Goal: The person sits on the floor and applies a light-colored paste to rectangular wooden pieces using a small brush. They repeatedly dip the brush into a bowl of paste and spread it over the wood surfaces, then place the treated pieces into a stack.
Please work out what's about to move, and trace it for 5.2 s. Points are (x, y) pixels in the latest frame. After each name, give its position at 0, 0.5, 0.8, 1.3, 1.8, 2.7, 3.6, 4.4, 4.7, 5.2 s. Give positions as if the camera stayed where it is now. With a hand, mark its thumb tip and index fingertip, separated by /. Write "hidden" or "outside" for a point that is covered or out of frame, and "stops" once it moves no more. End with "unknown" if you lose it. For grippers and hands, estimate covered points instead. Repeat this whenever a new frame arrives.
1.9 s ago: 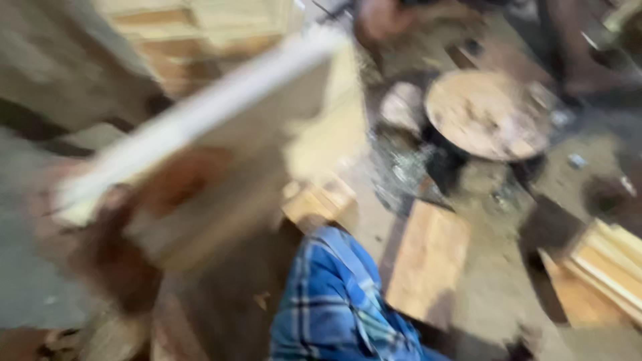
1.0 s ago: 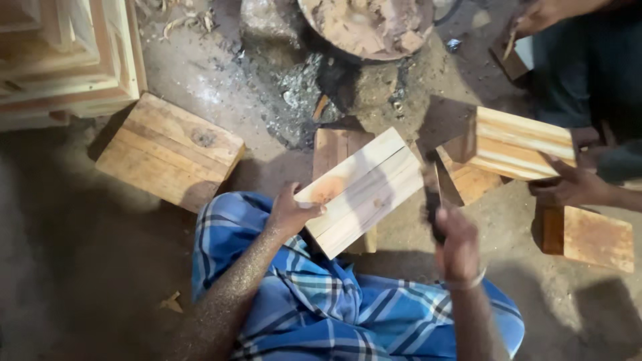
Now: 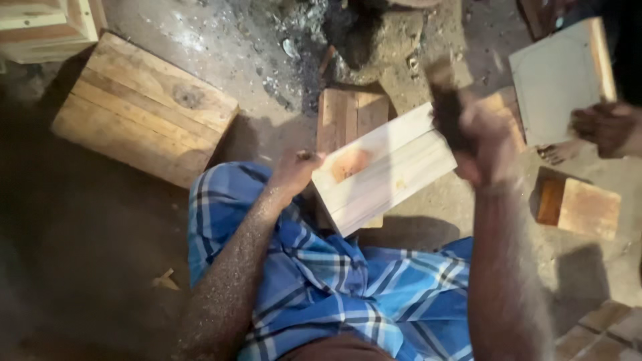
small metal putty scraper: (444, 95) (351, 174) (376, 181) (365, 186) (376, 183) (368, 169) (342, 222) (340, 209) (370, 192) (402, 174)
right hand: (458, 122)/(447, 98) (367, 205)/(362, 189) (393, 209)/(386, 192) (371, 218)/(368, 199) (395, 214)/(382, 196) (379, 204)/(378, 180) (345, 241)/(353, 222) (350, 236)/(346, 213) (381, 216)/(376, 194) (412, 189)/(411, 170)

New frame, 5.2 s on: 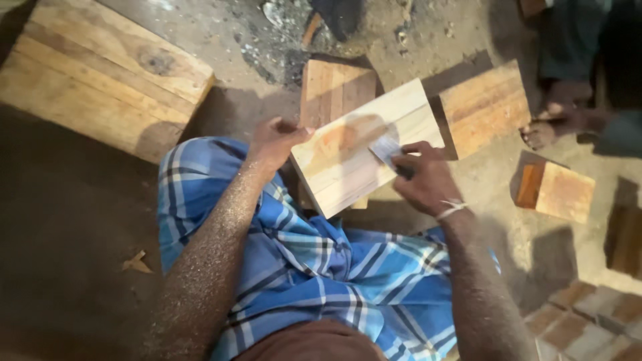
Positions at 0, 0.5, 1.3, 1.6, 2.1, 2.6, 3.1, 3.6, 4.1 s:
pale rectangular wooden box: (367, 146) (363, 152) (359, 155) (363, 155) (366, 155) (346, 153) (344, 153) (342, 151) (361, 151)
small metal putty scraper: (388, 153) (419, 139) (420, 132) (432, 143) (367, 164) (438, 145) (430, 113) (461, 157) (411, 163)
left hand: (309, 132)/(300, 130) (308, 135)/(296, 141) (306, 133)/(289, 143) (309, 130)/(291, 139) (311, 130)/(294, 138) (288, 114)/(276, 120) (288, 121)/(278, 121) (284, 115)/(276, 117) (323, 180)/(307, 149)
right hand: (398, 169)/(397, 149) (422, 159)/(423, 141) (428, 162)/(428, 142) (441, 163)/(441, 146) (396, 186)/(377, 164) (440, 173)/(448, 144) (438, 143)/(436, 122) (473, 186)/(468, 168) (404, 162)/(412, 150)

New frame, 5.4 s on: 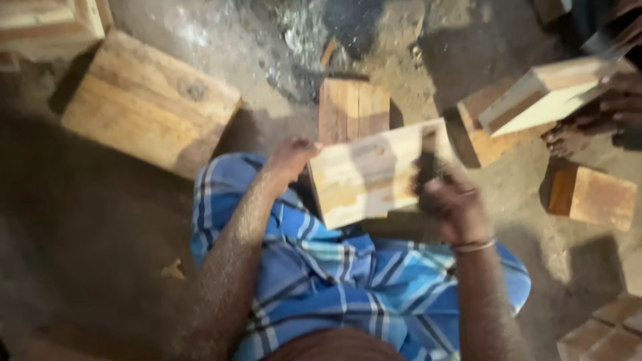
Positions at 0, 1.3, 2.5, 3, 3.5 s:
small metal putty scraper: (428, 157) (400, 180) (438, 154) (389, 164) (379, 236)
right hand: (426, 183)/(419, 160) (402, 200)/(408, 181) (420, 165)/(425, 176) (368, 178)/(378, 181) (372, 251)/(379, 224)

